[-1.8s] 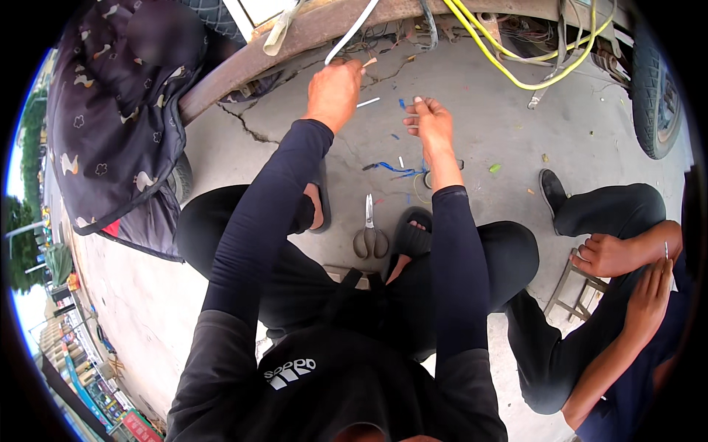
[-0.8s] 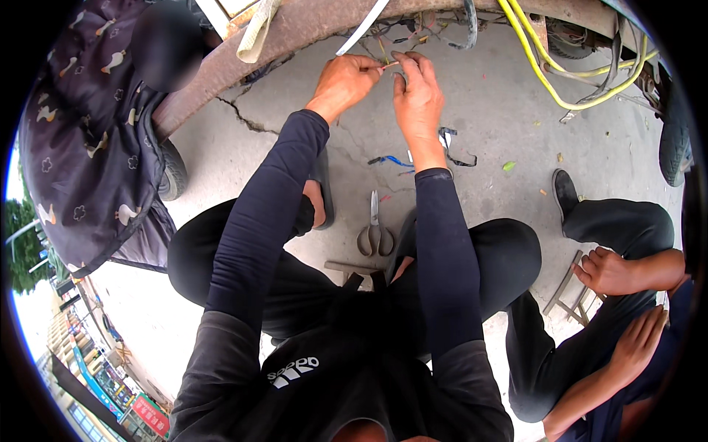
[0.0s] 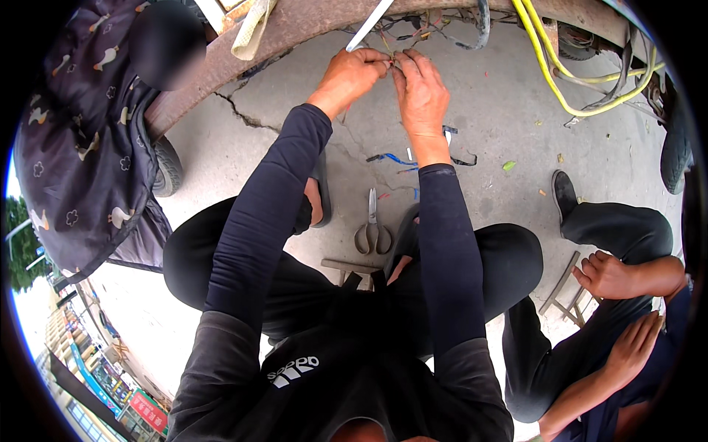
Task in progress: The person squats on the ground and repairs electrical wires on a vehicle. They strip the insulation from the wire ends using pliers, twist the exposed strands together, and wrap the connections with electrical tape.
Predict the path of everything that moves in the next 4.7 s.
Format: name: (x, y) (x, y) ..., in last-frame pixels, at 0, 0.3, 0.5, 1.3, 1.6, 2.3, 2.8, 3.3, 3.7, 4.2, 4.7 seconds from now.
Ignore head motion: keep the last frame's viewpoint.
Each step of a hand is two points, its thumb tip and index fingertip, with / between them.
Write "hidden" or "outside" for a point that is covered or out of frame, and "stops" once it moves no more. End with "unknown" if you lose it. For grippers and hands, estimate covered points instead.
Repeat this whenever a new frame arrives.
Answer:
right hand: (397, 69)/(398, 56) (398, 70)/(402, 66) (400, 68)/(403, 68) (403, 65)/(401, 54) (395, 69)/(395, 63) (386, 69)/(386, 67) (387, 66)/(386, 70) (384, 64)/(385, 70) (388, 64)/(386, 68) (396, 63)/(399, 63) (395, 64)/(390, 59)

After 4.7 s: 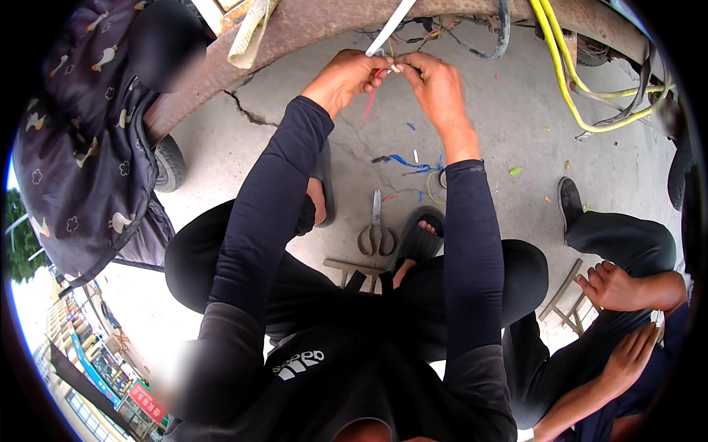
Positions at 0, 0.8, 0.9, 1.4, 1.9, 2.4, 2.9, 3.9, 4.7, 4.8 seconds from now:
white electrical cable with red and white cores: (385, 33) (399, 31) (405, 31) (414, 22) (425, 29) (426, 23) (427, 26) (402, 25) stops
left hand: (391, 60)/(385, 71) (397, 58)/(403, 60) (396, 60)/(402, 64) (395, 57)/(399, 62) (396, 63)/(399, 67) (397, 62)/(401, 63) (394, 64)/(398, 67) (389, 57)/(396, 60) (390, 62)/(391, 62) (388, 61)/(390, 61)
right hand: (405, 66)/(400, 61) (407, 69)/(412, 68) (407, 65)/(411, 71) (418, 70)/(426, 63) (413, 68)/(415, 69) (417, 71)/(413, 75) (419, 74)/(416, 71) (411, 71)/(412, 68) (416, 59)/(408, 71) (413, 67)/(413, 63)

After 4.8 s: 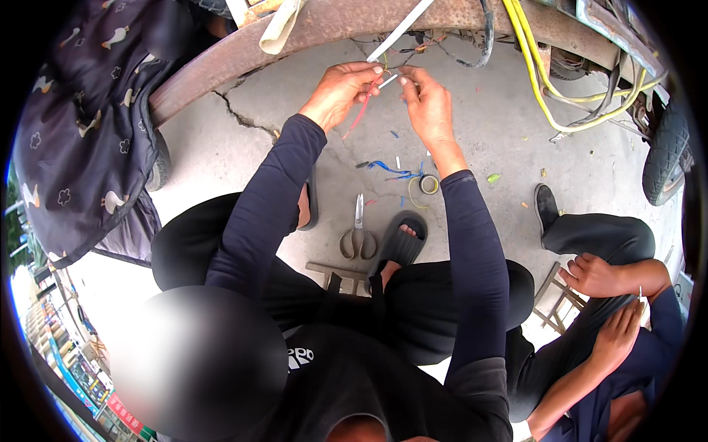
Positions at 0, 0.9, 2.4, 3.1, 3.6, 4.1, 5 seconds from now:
white electrical cable with red and white cores: (393, 38) (397, 36) (374, 56) (411, 79) (398, 78) stops
roll of black electrical tape: (429, 185) (429, 185) hidden (436, 183) (384, 192) outside (149, 312)
left hand: (380, 70)/(381, 70) (386, 74)/(387, 70) (386, 93)/(364, 62) (385, 128)/(380, 106) (396, 157)/(381, 135) (307, 201)/(319, 155) (348, 173)/(356, 153)
right hand: (403, 76)/(402, 73) (386, 70)/(384, 68) (386, 68)/(380, 78) (426, 186)/(430, 174) (402, 152)/(404, 140) (356, 198)/(360, 151) (387, 131)/(387, 108)

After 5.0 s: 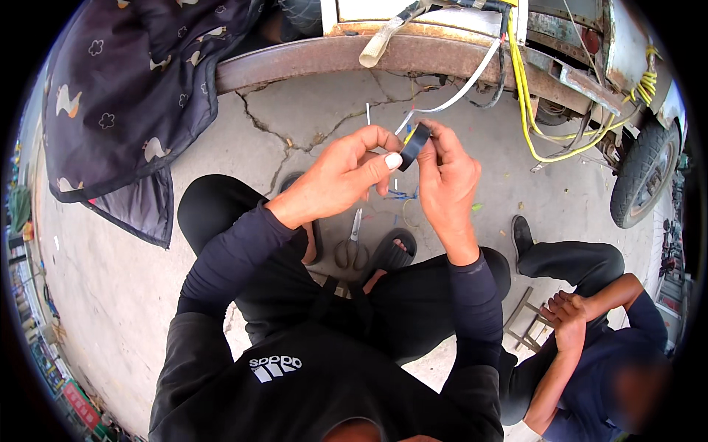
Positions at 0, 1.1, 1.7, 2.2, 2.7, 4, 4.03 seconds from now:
roll of black electrical tape: (414, 146) (411, 161) (411, 163) (401, 162) (407, 157) (407, 163) (407, 164)
left hand: (397, 165)/(400, 153) (388, 174)/(407, 158) (386, 179)/(413, 164) (376, 166)/(397, 147) (380, 155)/(387, 144) (381, 159)/(381, 151) (381, 160)/(382, 151)
right hand: (422, 142)/(423, 126) (413, 154)/(411, 143) (402, 162)/(389, 172) (407, 170)/(406, 150) (403, 175)/(414, 157) (401, 181)/(412, 166) (401, 181)/(413, 166)

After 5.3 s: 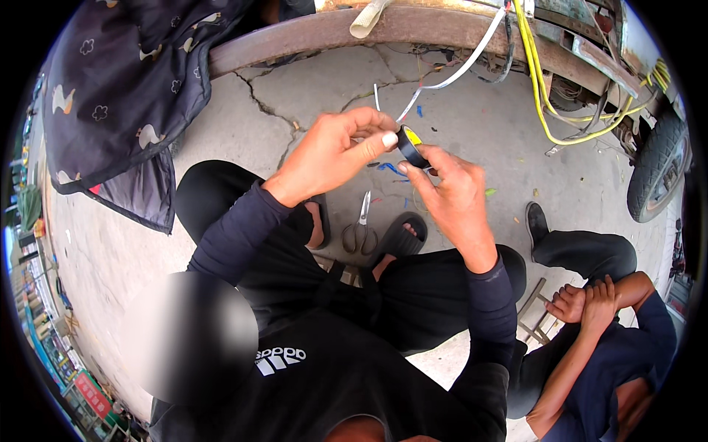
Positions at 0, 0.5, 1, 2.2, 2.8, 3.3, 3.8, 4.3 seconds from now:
white electrical cable with red and white cores: (455, 76) (455, 76) (455, 76) (434, 67) (444, 66) (444, 65) (447, 65) (453, 66)
roll of black electrical tape: (413, 147) (416, 166) (418, 181) (404, 94) (405, 96) (407, 98) (417, 86) (425, 84)
left hand: (388, 141)/(389, 134) (389, 161)/(385, 148) (398, 149)/(394, 153) (384, 84)/(381, 80) (393, 85)/(392, 85) (389, 88)/(389, 83) (400, 92)/(397, 98) (416, 94)/(420, 101)
right hand: (408, 169)/(419, 153) (398, 161)/(411, 147) (415, 159)/(402, 164) (405, 93)/(400, 93) (395, 87)/(391, 88) (398, 83)/(393, 89) (406, 86)/(404, 89) (419, 86)/(416, 90)

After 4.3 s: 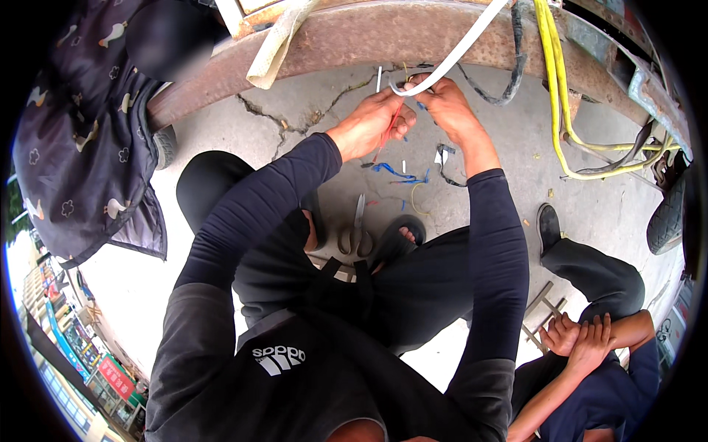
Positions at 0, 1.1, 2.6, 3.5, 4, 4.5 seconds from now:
roll of black electrical tape: (417, 81) (386, 76) (386, 103) (371, 74) (383, 93) (386, 97)
left hand: (405, 95)/(412, 102) (383, 96)/(373, 83) (371, 83)/(370, 79) (377, 70)/(382, 88) (372, 71)/(366, 85) (376, 75)/(372, 87)
right hand: (409, 85)/(407, 87) (391, 73)/(391, 81) (370, 100)/(378, 90) (392, 82)/(386, 74) (376, 90)/(377, 73) (376, 95)/(381, 78)

